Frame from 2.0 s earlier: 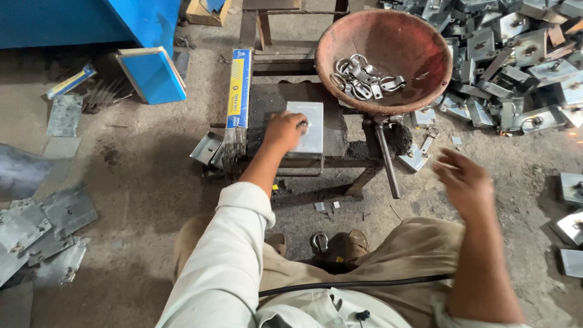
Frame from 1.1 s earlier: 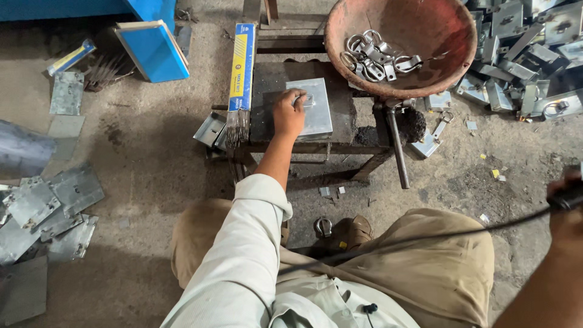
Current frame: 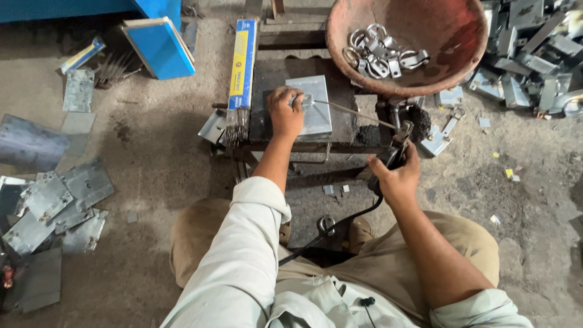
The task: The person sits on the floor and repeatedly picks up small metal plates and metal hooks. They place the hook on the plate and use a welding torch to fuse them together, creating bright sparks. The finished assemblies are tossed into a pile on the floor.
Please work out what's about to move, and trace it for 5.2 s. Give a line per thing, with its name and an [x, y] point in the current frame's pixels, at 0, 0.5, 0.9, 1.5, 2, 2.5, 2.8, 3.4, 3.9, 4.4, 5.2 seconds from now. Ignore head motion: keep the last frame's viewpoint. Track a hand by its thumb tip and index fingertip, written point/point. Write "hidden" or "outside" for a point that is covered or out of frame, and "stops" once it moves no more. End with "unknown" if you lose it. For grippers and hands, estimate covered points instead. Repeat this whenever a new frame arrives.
rectangular metal box plate with ring hook: [309, 107] [309, 107] [309, 107] [309, 107] [309, 107] [309, 107] [310, 108] [296, 98] [307, 115] stops
black welding electrode holder: [390, 161] [387, 160] [387, 159] [386, 158] [404, 156] [413, 148] [413, 147] [434, 149] [419, 156] [395, 159] [394, 162]
left hand: [301, 97]/[301, 94] [300, 99]/[301, 97] [300, 99]/[301, 96] [299, 100]/[300, 98] [301, 98]/[302, 96] [314, 117]/[290, 105] [342, 135]/[295, 117] [270, 135]/[319, 125] [286, 147]/[283, 98] [278, 146]/[274, 100] [279, 145]/[272, 102]
right hand: [370, 161]/[394, 143] [368, 160]/[389, 145] [368, 160]/[389, 144] [367, 160]/[388, 142] [387, 151]/[407, 140] [397, 141]/[418, 130] [395, 140]/[416, 129] [422, 140]/[439, 131] [409, 146]/[422, 137] [380, 161]/[396, 146] [380, 163]/[392, 149]

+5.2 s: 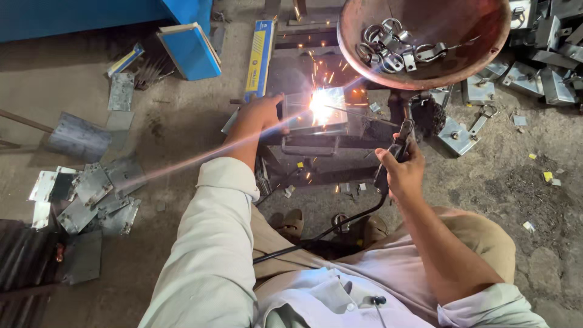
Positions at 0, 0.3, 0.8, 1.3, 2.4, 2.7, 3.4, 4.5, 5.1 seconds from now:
rectangular metal box plate with ring hook: [315, 109] [315, 109] [318, 108] [314, 112] [314, 112] [314, 112] [314, 112] [319, 108] [416, 144]
black welding electrode holder: [395, 152] [395, 151] [397, 151] [359, 177] [313, 176] [317, 174] [317, 179] [544, 274] [531, 303]
left hand: [284, 134]/[280, 93] [285, 134]/[281, 93] [289, 133]/[284, 91] [333, 193]/[331, 173] [329, 198]/[331, 181] [330, 198]/[333, 180] [322, 201]/[325, 187] [291, 138]/[293, 91] [394, 146]/[437, 116]
right hand: [380, 152]/[394, 138] [381, 152]/[394, 138] [384, 150]/[395, 136] [346, 186]/[371, 155] [272, 191]/[273, 164] [276, 191]/[278, 161] [280, 192]/[286, 164] [569, 274]/[535, 260] [532, 310]/[519, 326]

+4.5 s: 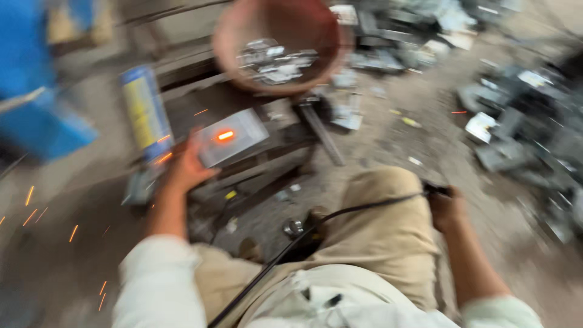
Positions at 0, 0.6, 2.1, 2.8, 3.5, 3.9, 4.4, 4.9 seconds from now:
rectangular metal box plate with ring hook: [231, 138] [326, 135] hidden hidden hidden hidden hidden hidden
black welding electrode holder: [437, 190] [439, 215] hidden hidden hidden hidden hidden hidden
slotted rectangular metal box plate: [158, 191] [158, 191] [158, 191] [158, 191] [120, 179] [118, 195] [247, 148] [244, 170]
left hand: [215, 175]/[198, 131] [310, 143]/[328, 109] [199, 256]/[195, 255] [192, 217]/[191, 213] [111, 182]/[111, 181] [76, 210]/[66, 207] [246, 176]/[236, 162] [256, 207]/[254, 201]
right hand: [448, 183]/[428, 184] [442, 219]/[442, 235] [220, 186]/[218, 156] [220, 191]/[214, 163] [216, 188]/[210, 163] [218, 183]/[216, 157] [286, 168]/[288, 153] [267, 176]/[270, 160]

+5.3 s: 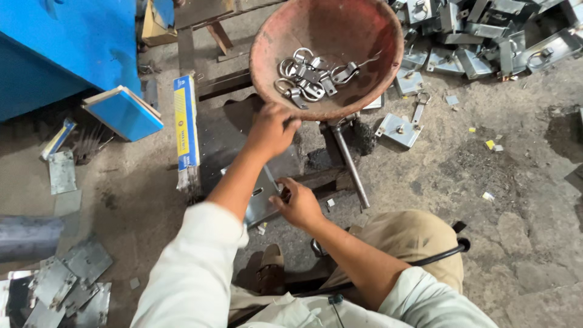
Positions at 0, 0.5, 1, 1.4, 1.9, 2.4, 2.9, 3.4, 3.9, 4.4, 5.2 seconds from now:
slotted rectangular metal box plate: [258, 193] [274, 193] [239, 188] [253, 184] [251, 190] [251, 189] [252, 184] [223, 197] [236, 167] [245, 159] [247, 160]
metal ring hook: [286, 88] [289, 95] [275, 188] [239, 169] [245, 176] [248, 173] [249, 171] [228, 183] hidden hidden hidden
metal-handled hammer: [349, 164] [349, 164] [349, 164] [349, 146] [314, 178] [291, 213] [283, 221] [306, 182] [340, 164] [331, 181] [331, 181]
left hand: [298, 123]/[295, 115] [283, 103]/[275, 86] [273, 170]/[276, 169] [237, 154]/[235, 153] [248, 160]/[244, 159] [251, 157]/[249, 157] [244, 156]/[239, 151] [226, 168]/[218, 168] [259, 182]/[251, 173] [250, 145]/[244, 142] [246, 148]/[243, 146]
right hand: [271, 200]/[278, 180] [288, 183]/[296, 164] [300, 191]/[299, 172] [357, 172]/[364, 148] [329, 208]/[337, 187] [312, 223]/[313, 224] [309, 235]/[311, 222] [345, 196]/[348, 177] [361, 180]/[366, 160] [455, 203]/[479, 183] [534, 164]/[529, 162]

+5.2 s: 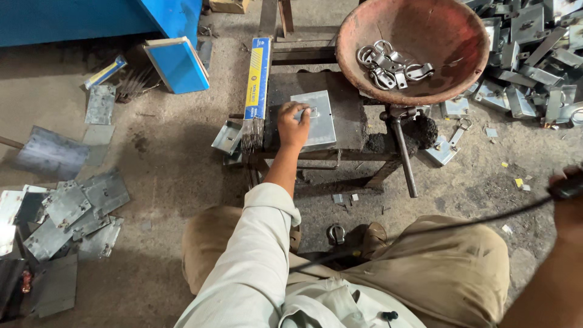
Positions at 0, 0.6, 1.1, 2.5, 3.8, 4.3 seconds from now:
black welding electrode holder: [567, 187] [388, 168] [379, 166] [379, 165] [423, 147] [430, 152]
slotted rectangular metal box plate: [313, 118] [313, 118] [313, 118] [313, 118] [315, 114] [329, 112]
left hand: [308, 111]/[306, 107] [308, 109]/[306, 105] [310, 110]/[308, 107] [310, 111]/[304, 106] [279, 139]/[308, 137] [303, 131]/[296, 114]
right hand: outside [371, 177]/[395, 157] [362, 175]/[380, 160] [364, 173]/[380, 162] [407, 147]/[425, 137] [426, 140]/[434, 137]

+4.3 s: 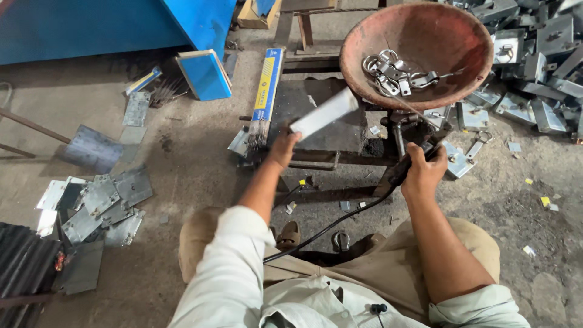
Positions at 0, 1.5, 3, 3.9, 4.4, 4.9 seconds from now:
black welding electrode holder: [417, 157] [387, 168] [313, 199] [305, 190] [310, 189] [313, 185]
slotted rectangular metal box plate: [323, 115] [320, 131] [311, 132] stops
left hand: [296, 130]/[295, 117] [290, 153]/[286, 124] [336, 237]/[341, 214] [334, 231]/[347, 215] [333, 228]/[347, 216] [331, 233]/[342, 215]
right hand: [413, 145]/[422, 142] [377, 165]/[384, 155] [287, 208]/[292, 186] [268, 197]/[271, 175] [273, 196]/[278, 175] [276, 194]/[282, 172]

